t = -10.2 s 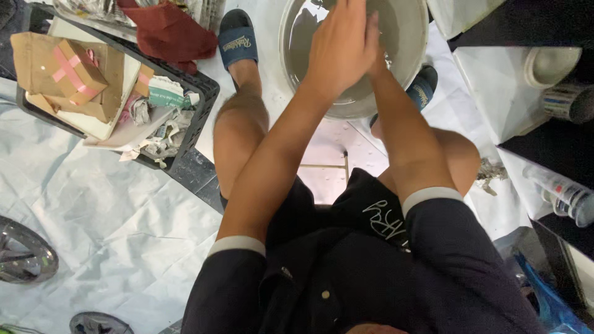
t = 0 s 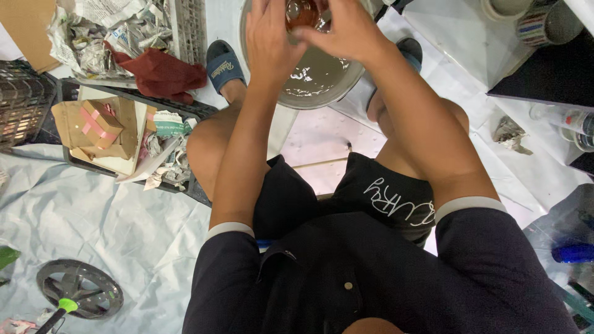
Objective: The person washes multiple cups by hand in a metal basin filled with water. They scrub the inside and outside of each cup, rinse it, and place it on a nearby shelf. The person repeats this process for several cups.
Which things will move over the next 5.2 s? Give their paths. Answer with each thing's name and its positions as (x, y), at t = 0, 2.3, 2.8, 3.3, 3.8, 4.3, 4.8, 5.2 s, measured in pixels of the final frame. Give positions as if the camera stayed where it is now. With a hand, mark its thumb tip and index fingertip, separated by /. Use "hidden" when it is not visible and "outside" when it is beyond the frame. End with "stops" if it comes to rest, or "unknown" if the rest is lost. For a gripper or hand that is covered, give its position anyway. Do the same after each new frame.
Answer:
amber glass cup: (302, 13) hidden outside hidden hidden hidden hidden hidden
blue cup with white interior: hidden hidden hidden hidden (310, 21) (271, 33) (292, 62) (299, 51)
left hand: (303, 33)/outside (351, 60)/(372, 18) (363, 45)/outside (362, 41)/outside (298, 36)/outside (290, 51)/(258, 9) (294, 80)/(280, 46) (291, 55)/(290, 49)

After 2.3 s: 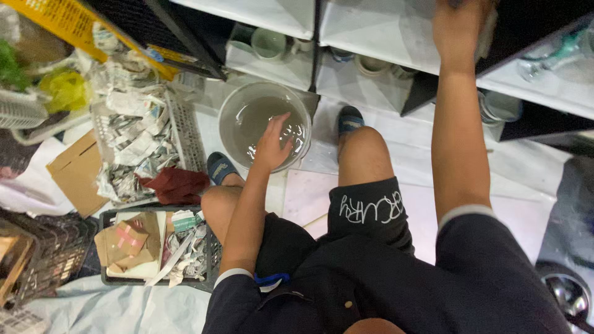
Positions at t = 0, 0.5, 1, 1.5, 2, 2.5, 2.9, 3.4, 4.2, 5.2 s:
blue cup with white interior: hidden hidden hidden (242, 128) (238, 144) (269, 159) (269, 149) (268, 135) (251, 138) (255, 130)
left hand: (291, 140)/(288, 112) (286, 128)/(274, 102) (281, 126)/(270, 102) (243, 138)/(239, 108) (254, 151)/(225, 135) (275, 169)/(258, 152) (271, 155)/(269, 151) (278, 153)/(257, 132) (265, 152)/(239, 129) (262, 148)/(242, 125)

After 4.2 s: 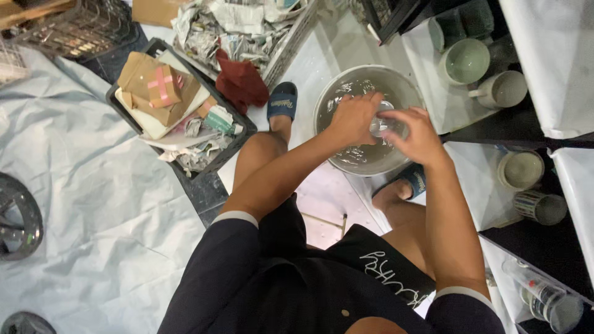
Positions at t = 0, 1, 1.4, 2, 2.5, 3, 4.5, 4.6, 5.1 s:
blue cup with white interior: (381, 121) (380, 113) (381, 117) (385, 110) (385, 110) (375, 114) (356, 137) (362, 133) (377, 127)
left hand: (372, 140)/(379, 101) (369, 132)/(380, 100) (369, 135)/(383, 101) (373, 129)/(389, 94) (370, 132)/(385, 96) (365, 133)/(378, 98) (352, 153)/(354, 119) (356, 149)/(360, 116) (366, 143)/(379, 104)
right hand: (383, 135)/(381, 116) (375, 136)/(367, 124) (387, 150)/(374, 132) (387, 147)/(375, 124) (381, 136)/(369, 124) (409, 120)/(398, 111) (400, 134)/(398, 119) (398, 132)/(396, 117) (396, 128)/(383, 119)

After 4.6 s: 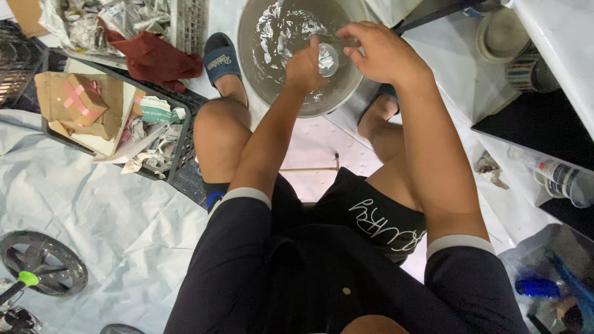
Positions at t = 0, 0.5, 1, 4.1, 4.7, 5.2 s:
blue cup with white interior: (325, 60) (318, 61) (309, 51) (321, 45) (321, 49) (313, 49)
left hand: (324, 83)/(315, 42) (318, 81)/(313, 27) (305, 76)/(309, 24) (314, 69)/(311, 36) (315, 72)/(316, 34) (308, 67)/(306, 37)
right hand: (349, 54)/(341, 34) (335, 56)/(316, 50) (329, 67)/(306, 51) (319, 81)/(309, 65) (327, 78)/(311, 55) (332, 74)/(312, 58)

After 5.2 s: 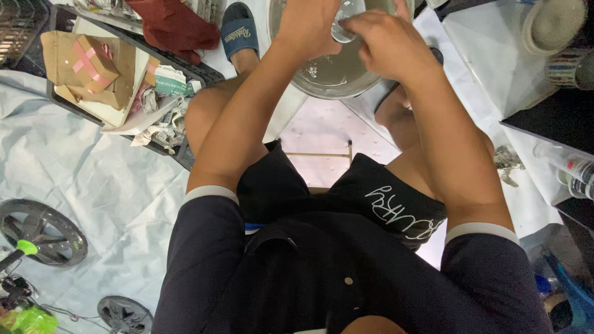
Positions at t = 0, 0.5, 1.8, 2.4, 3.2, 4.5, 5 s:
blue cup with white interior: (345, 19) (326, 36) (400, 34) outside hidden hidden hidden
left hand: (336, 39)/(338, 5) (321, 64)/outside (395, 68)/outside (385, 98)/(414, 63) (390, 110)/(414, 84) (372, 34)/(382, 6) outside
right hand: (365, 48)/(346, 28) (374, 41)/(359, 15) (386, 59)/outside outside outside outside outside

